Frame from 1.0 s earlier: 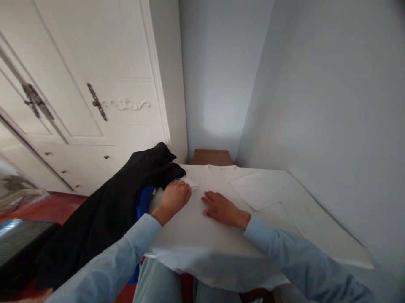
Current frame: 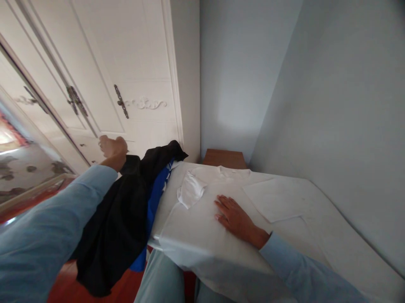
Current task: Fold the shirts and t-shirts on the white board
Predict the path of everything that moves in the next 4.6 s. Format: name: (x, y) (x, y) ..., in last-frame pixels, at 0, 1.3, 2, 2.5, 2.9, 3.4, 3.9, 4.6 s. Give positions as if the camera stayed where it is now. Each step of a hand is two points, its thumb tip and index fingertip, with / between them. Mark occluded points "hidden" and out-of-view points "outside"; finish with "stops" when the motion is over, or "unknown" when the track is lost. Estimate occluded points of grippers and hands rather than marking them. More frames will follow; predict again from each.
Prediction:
white t-shirt: (228, 234) (216, 229) (216, 225) (217, 223) (211, 223) (209, 221) (212, 222) (214, 219)
right hand: (216, 216)/(213, 203) (201, 172)/(206, 171) (195, 171)/(196, 168) (198, 162)/(198, 156) (192, 177)/(191, 171) (193, 189)/(190, 180) (201, 196)/(199, 197) (191, 183)/(186, 177)

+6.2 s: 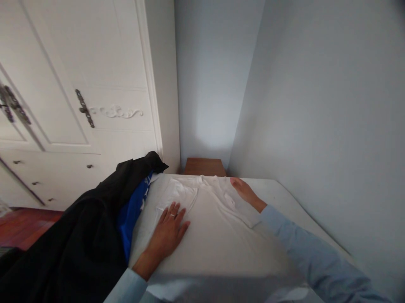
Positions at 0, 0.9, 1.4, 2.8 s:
right hand: (230, 181)/(226, 179) (229, 194)/(228, 193) (226, 197)/(222, 194) outside

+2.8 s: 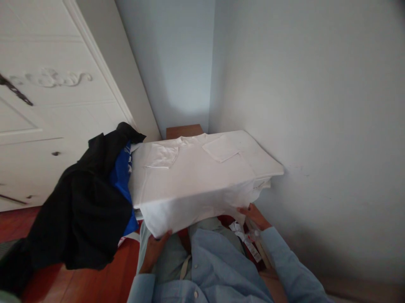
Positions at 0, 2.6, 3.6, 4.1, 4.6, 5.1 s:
white t-shirt: (195, 179) (195, 199) (196, 183) (194, 166) stops
right hand: (237, 208)/(236, 204) (317, 203)/(303, 201) (279, 135)/(275, 138) (218, 129)/(222, 131) (217, 130)/(219, 128) (192, 148)/(192, 143)

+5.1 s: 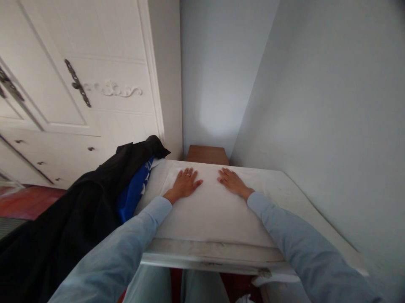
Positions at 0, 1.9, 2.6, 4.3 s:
white t-shirt: (212, 204) hidden (275, 210) (278, 219)
left hand: (201, 182)/(196, 173) (199, 207)/(195, 197) (197, 208)/(194, 197) (196, 208)/(192, 196)

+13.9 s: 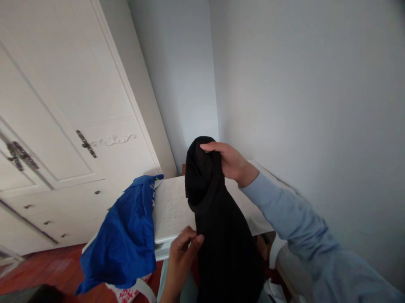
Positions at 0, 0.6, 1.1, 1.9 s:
black t-shirt: (223, 231) (212, 202) (185, 210) (210, 177)
left hand: (203, 234)/(199, 248) (171, 194)/(168, 198) (125, 144)/(118, 147) (136, 194)/(144, 181)
right hand: (200, 147)/(201, 151) (203, 98)/(205, 105) (221, 141)/(223, 142) (240, 74)/(240, 75)

